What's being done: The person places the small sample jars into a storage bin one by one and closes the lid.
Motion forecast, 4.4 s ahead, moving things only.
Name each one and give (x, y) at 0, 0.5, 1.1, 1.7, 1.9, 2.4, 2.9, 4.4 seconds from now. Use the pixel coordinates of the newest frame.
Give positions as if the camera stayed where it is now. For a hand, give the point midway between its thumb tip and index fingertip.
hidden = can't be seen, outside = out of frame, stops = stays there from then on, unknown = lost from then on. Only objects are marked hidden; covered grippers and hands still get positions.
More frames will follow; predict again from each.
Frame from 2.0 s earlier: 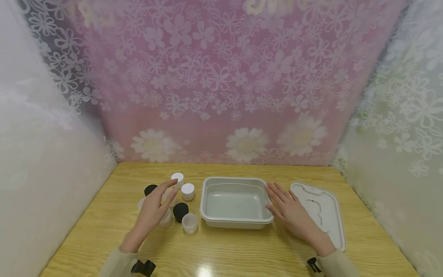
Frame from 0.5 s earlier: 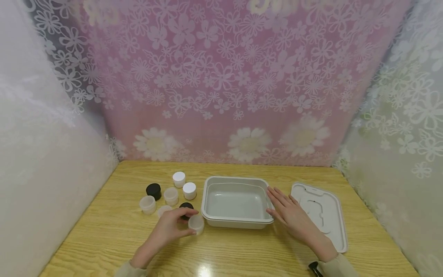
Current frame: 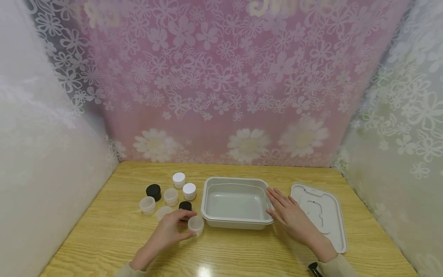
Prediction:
translucent sample jar: (196, 225) (194, 221) (191, 205) (218, 188) (228, 188) (247, 199) (256, 207) (257, 213)
left hand: (201, 224) (200, 219) (198, 204) (223, 187) (233, 188) (253, 199) (261, 207) (254, 186)

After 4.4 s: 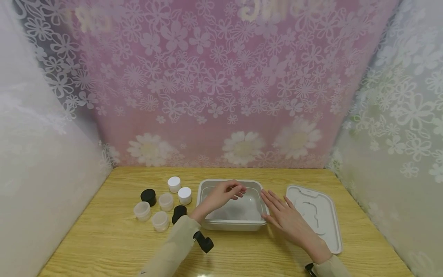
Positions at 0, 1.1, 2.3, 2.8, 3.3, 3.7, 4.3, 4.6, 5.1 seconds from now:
black sample jar: (179, 213) (179, 213) (184, 217) (185, 217) (185, 216) (183, 206) (193, 193) (205, 191) (224, 196)
left hand: (249, 188) (189, 195) (191, 206) (192, 205) (192, 211) (190, 203) (200, 190) (212, 189) (230, 195)

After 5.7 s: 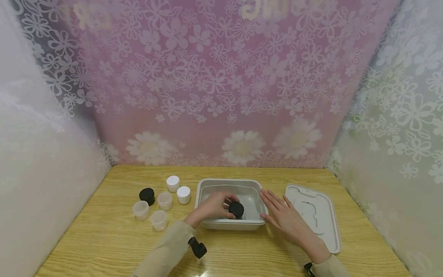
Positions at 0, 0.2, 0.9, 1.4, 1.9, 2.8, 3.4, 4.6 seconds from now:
translucent sample jar: (159, 220) (159, 220) (159, 220) (159, 220) (159, 220) (159, 220) (159, 220) (169, 204)
left hand: (242, 210) (241, 213) (241, 197) (224, 183) (194, 178) (166, 199) (168, 214) (177, 202)

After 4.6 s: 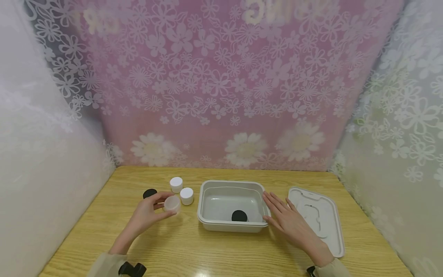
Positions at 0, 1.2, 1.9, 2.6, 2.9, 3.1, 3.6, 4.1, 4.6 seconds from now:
translucent sample jar: (172, 204) (206, 193) (221, 206) (224, 215) stops
left hand: (180, 202) (214, 191) (229, 206) (230, 214) (231, 215) (234, 215) (232, 200) (214, 183) (183, 178)

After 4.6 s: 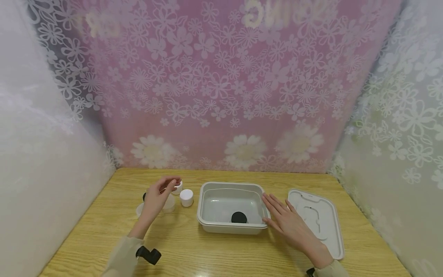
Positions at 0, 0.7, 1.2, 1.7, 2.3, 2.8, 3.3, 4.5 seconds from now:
translucent sample jar: (140, 211) (140, 211) (144, 212) (144, 211) (150, 202) (171, 193) (197, 190) (210, 207)
left hand: (183, 179) (153, 192) (151, 203) (151, 209) (158, 201) (178, 191) (204, 189) (215, 207)

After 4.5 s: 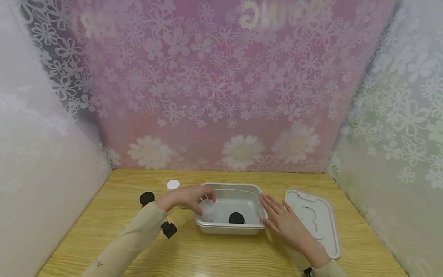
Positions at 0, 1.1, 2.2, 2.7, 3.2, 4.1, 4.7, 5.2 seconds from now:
translucent sample jar: (207, 208) (208, 215) stops
black sample jar: (147, 199) (147, 199) (147, 199) (147, 199) (147, 199) (147, 200) (145, 196) (153, 186)
left hand: (212, 208) (211, 215) (222, 202) (208, 183) (177, 176) (153, 194) (152, 194) (160, 185)

